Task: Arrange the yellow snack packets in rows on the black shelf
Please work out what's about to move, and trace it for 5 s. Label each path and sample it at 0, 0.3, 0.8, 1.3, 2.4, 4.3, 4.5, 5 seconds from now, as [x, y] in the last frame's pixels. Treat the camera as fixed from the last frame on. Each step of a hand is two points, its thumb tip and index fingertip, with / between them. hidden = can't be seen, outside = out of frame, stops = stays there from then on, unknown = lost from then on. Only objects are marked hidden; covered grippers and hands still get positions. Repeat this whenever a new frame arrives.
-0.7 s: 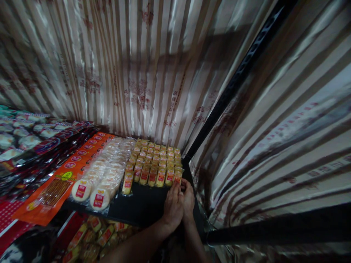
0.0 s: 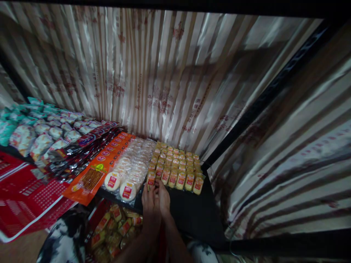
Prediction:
yellow snack packet with red label: [151, 180] [150, 180] [197, 184] [201, 161] stops
left hand: [154, 194]/[153, 187] [154, 196]/[155, 187] [193, 191]/[190, 177] [201, 160]/[201, 154] [205, 162]/[206, 160] [115, 222]/[119, 218] unknown
right hand: [155, 188]/[153, 181] [154, 189]/[154, 180] [197, 192]/[199, 187] [210, 182]/[211, 177] [200, 180]/[200, 176] [130, 226]/[126, 222] unknown

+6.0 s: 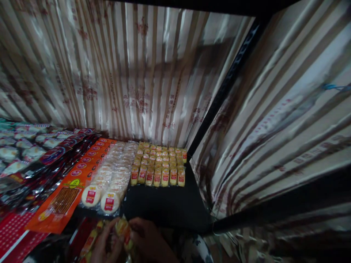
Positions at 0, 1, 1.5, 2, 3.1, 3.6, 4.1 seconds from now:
yellow snack packet with red label: [123, 230] [191, 154] [189, 157] [188, 157] [183, 159] stops
left hand: [125, 232]/[121, 217] [187, 154]/[190, 150] [187, 157]/[188, 154] [186, 156]/[187, 153] [102, 262]/[112, 252] [90, 256]/[90, 250] [104, 259]/[108, 240]
right hand: [131, 234]/[124, 228] [192, 168]/[196, 161] [192, 166]/[189, 163] [191, 165]/[187, 162] [125, 227]/[119, 230] unknown

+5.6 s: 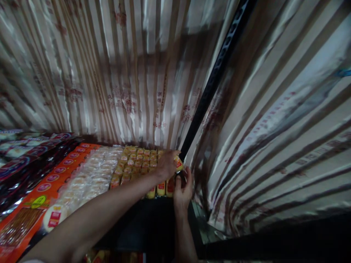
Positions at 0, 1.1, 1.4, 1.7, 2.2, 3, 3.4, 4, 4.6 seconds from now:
yellow snack packet with red label: hidden hidden hidden hidden hidden hidden outside [102, 240] [169, 174]
left hand: [174, 162]/[179, 154] [179, 164]/[182, 164] [178, 164]/[182, 163] [178, 172]/[182, 170] outside outside/[61, 258] outside/[70, 258] [91, 253]/[95, 226] [164, 175]/[167, 163]
right hand: [180, 178]/[188, 169] [182, 175]/[181, 171] [180, 175]/[178, 172] [182, 176]/[179, 172] [125, 228]/[122, 226] outside outside [108, 243]/[112, 234] [172, 186]/[175, 178]

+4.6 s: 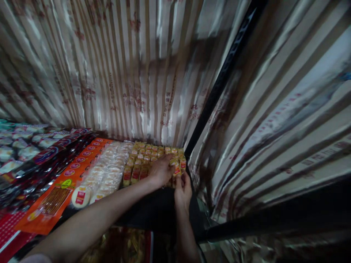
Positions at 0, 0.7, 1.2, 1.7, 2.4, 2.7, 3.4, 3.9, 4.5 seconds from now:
yellow snack packet with red label: hidden hidden hidden hidden hidden hidden [112, 230] [169, 181] [191, 176]
left hand: [172, 167]/[175, 156] [185, 167]/[188, 164] [188, 170]/[193, 167] [108, 259]/[118, 252] [93, 239]/[98, 239] [88, 238]/[95, 233] [109, 238]/[114, 228] [166, 188]/[170, 176] [189, 178]/[188, 174]
right hand: [179, 177]/[181, 171] [184, 177]/[186, 170] [179, 176]/[180, 168] [157, 197]/[155, 195] [97, 258]/outside unknown

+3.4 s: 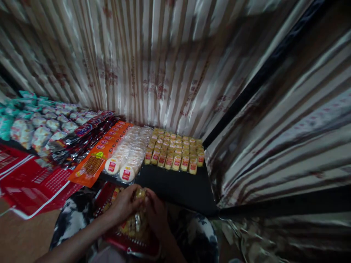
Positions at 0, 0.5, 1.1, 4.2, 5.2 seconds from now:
yellow snack packet with red label: [140, 194] [191, 165] [210, 165] [202, 164] hidden
yellow snack packet with red label: hidden hidden hidden [140, 205] [207, 170]
left hand: [140, 199]/[142, 193] [189, 170]/[192, 161] [208, 166]/[208, 163] [135, 212]/[143, 199] [207, 168]/[216, 165]
right hand: [147, 198]/[144, 191] [193, 173]/[194, 166] [206, 169]/[212, 165] [146, 206]/[144, 201] [207, 175]/[208, 172]

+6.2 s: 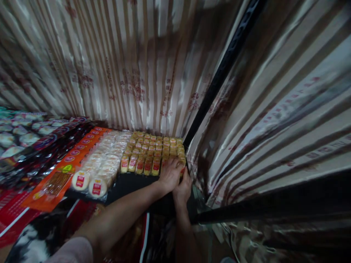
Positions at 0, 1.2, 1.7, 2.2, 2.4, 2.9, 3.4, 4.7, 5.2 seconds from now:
yellow snack packet with red label: hidden hidden [90, 224] [89, 224] [102, 210] [137, 186] [159, 164] [181, 144] [186, 142]
left hand: [180, 172]/[186, 166] [87, 232]/[97, 222] [80, 240]/[92, 218] [81, 234]/[92, 218] [95, 217]/[101, 207] [132, 186]/[133, 190] [158, 164]/[157, 162] [176, 140]/[177, 136] [186, 141]/[191, 136]

